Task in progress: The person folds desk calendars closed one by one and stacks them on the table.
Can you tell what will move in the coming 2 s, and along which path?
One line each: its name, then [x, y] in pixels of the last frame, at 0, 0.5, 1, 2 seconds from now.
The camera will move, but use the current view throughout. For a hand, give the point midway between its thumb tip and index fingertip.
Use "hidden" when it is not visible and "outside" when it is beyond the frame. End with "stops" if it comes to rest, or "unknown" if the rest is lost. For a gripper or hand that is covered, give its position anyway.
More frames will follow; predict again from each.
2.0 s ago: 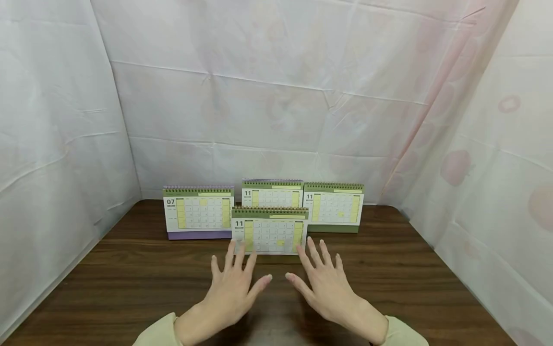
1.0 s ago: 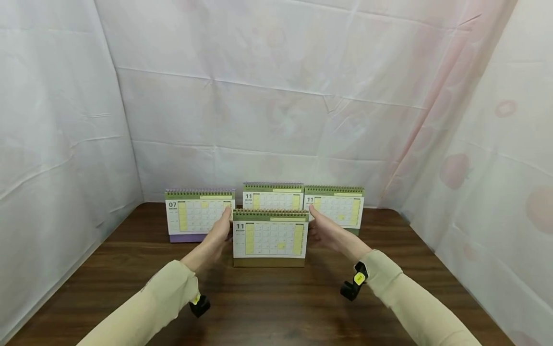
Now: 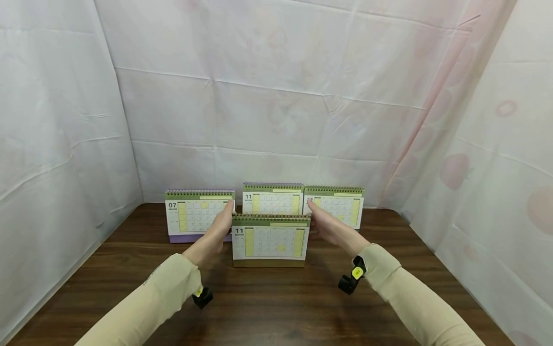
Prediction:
left hand: [227, 205] [232, 191] [232, 179] [227, 182]
right hand: [303, 211] [302, 203] [303, 184] [314, 178]

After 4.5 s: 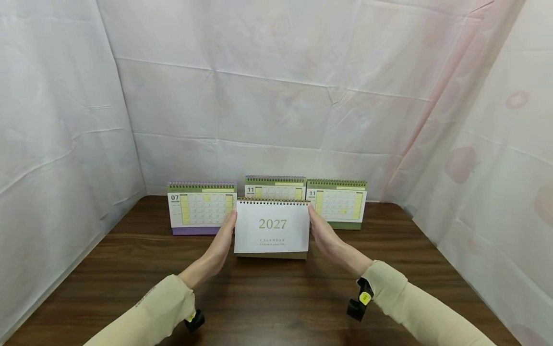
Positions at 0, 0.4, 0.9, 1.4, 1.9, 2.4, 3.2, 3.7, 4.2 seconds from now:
white desk calendar with tan base: [272, 229] [272, 230] [273, 227] [274, 224] [275, 226] [277, 231] [278, 245] [279, 257] [280, 264]
left hand: [230, 210] [233, 213] [232, 207] [234, 200] unknown
right hand: [309, 206] [307, 216] [306, 219] [308, 213] [307, 214] [310, 218] [309, 232] [309, 242] [308, 246]

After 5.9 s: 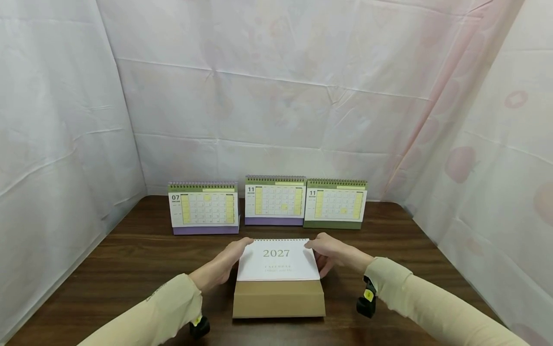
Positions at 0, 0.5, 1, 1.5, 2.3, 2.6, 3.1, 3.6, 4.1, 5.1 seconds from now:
left hand: [246, 245] [248, 246] [245, 247] [244, 246] [259, 241] [271, 263] [275, 272] [274, 275] unknown
right hand: [306, 253] [306, 256] [307, 256] [308, 257] [301, 237] [286, 253] [279, 265] [277, 273] unknown

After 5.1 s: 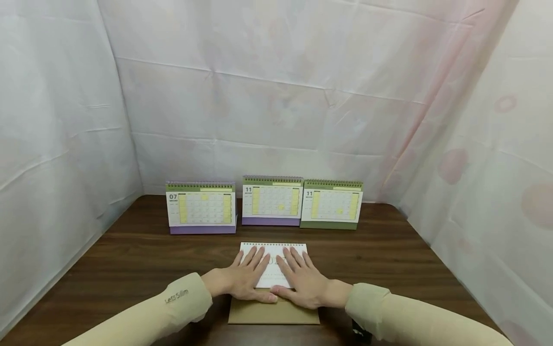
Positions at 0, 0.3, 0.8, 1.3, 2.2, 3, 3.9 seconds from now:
white desk calendar with tan base: [274, 282] [274, 282] [274, 282] [274, 281] [275, 279] [266, 279] [255, 281]
left hand: [271, 277] [265, 261] [241, 246] [238, 246] [238, 248] [231, 247] [220, 249]
right hand: [274, 272] [294, 252] [307, 255] [309, 255] [307, 257] [299, 255] [289, 256]

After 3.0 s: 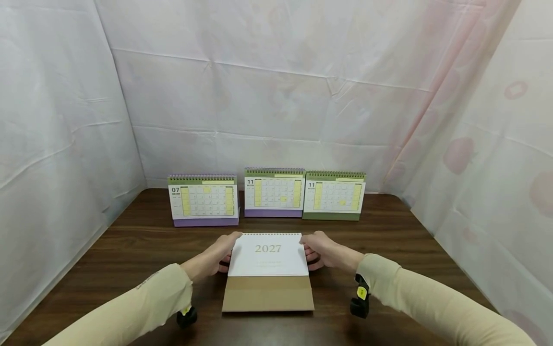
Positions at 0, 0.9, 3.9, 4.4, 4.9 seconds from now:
white desk calendar with tan base: [269, 271] [258, 273] [182, 276] stops
right hand: [301, 248] [291, 249] [225, 251] [221, 252] [236, 205]

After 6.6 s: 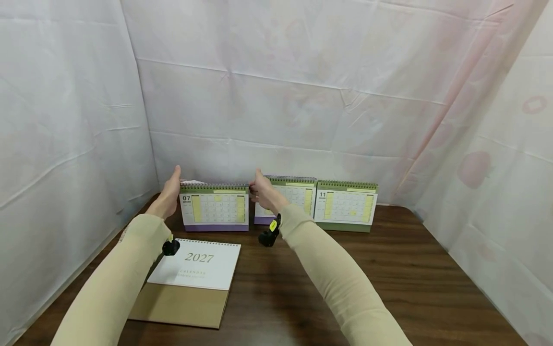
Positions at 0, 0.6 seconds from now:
right hand: [249, 176] [251, 162]

